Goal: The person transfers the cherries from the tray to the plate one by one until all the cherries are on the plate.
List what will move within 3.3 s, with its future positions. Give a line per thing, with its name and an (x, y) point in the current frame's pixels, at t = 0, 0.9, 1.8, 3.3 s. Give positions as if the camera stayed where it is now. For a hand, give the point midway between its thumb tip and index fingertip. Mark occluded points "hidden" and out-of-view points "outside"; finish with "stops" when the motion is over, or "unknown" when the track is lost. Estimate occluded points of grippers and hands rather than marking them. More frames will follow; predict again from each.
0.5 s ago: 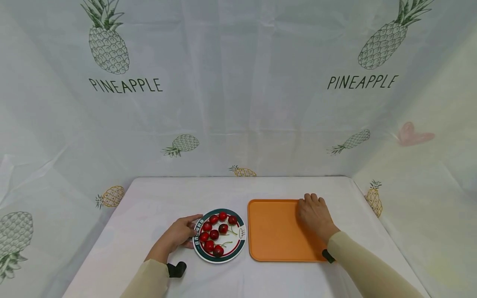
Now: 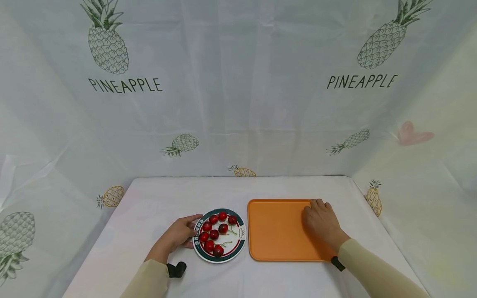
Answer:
dark red cherry: hidden (317, 205) (312, 205) (235, 227)
right hand: (316, 220) (328, 218) (326, 218) (250, 234)

